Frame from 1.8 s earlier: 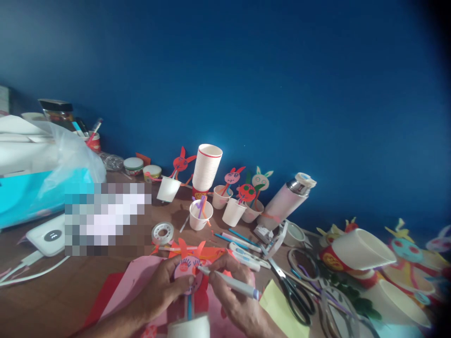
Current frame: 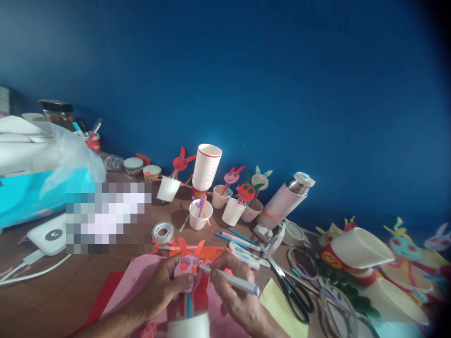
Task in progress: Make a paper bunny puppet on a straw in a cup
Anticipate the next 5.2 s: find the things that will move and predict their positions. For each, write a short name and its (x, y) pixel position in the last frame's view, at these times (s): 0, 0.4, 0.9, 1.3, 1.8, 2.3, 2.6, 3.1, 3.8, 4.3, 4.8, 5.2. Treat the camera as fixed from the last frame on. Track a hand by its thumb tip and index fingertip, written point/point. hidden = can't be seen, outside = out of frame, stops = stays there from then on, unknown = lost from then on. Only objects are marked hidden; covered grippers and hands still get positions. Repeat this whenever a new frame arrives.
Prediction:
right hand: (215, 271)/(213, 279) (215, 272)/(214, 281) (215, 271)/(213, 280) (222, 265)/(220, 272) (212, 273)/(209, 274) (208, 272)/(203, 275) (208, 272)/(202, 275) (206, 273)/(203, 277) stops

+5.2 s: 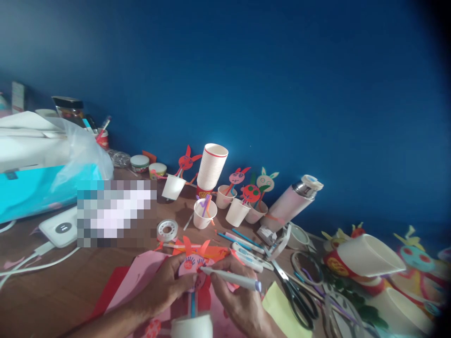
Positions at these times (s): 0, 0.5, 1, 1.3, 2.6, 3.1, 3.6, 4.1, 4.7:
white marker with purple end: (231, 278) (231, 279) (232, 278) (233, 276) (233, 277) (234, 276) (234, 275) (240, 273) (251, 275)
left hand: (207, 273)/(202, 273) (205, 273)/(200, 274) (207, 273)/(201, 274) (206, 274)/(200, 274) (203, 274)/(200, 274) (204, 273)/(200, 274) (202, 273)/(201, 271) (203, 272)/(201, 271) (199, 267)/(199, 262)
right hand: (213, 272)/(210, 277) (214, 274)/(210, 279) (214, 272)/(211, 278) (215, 272)/(211, 276) (216, 272)/(213, 278) (216, 272)/(214, 277) (216, 271)/(214, 276) (222, 268)/(221, 275) (236, 257)/(229, 248)

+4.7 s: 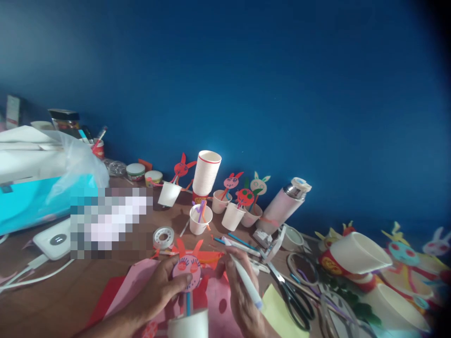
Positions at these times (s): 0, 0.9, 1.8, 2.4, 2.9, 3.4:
pink paper bunny puppet on a straw in a cup: (188, 293) (191, 294) (199, 290) (211, 270) (213, 255) (212, 271)
white marker with purple end: (245, 278) hidden (231, 281) (245, 258) (237, 250) (252, 291)
small purple marker cap: hidden hidden hidden (167, 245) (176, 256) (171, 261)
left hand: (195, 272)/(195, 268) (197, 276)/(201, 264) (187, 258)/(194, 262) (170, 246)/(174, 237) (176, 257)/(183, 245) (173, 254)/(175, 250)

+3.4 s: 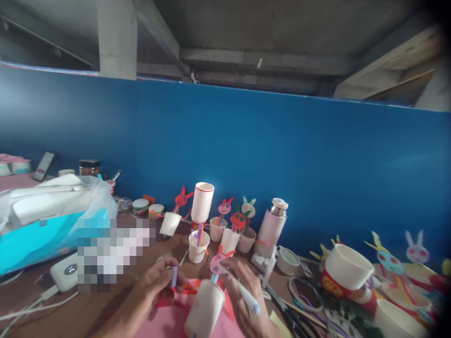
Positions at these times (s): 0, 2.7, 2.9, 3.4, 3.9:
white marker with purple end: (244, 293) (209, 324) (206, 330) (188, 324) (197, 313)
small purple marker cap: (175, 276) (181, 293) (182, 300) (176, 295) (198, 280)
left hand: (177, 267)/(178, 268) (182, 281)/(177, 289) (182, 288)/(177, 298) (177, 270)/(178, 289) (188, 278)/(183, 296)
right hand: (228, 275)/(221, 270) (201, 325)/(193, 318) outside outside (176, 328)/(172, 318)

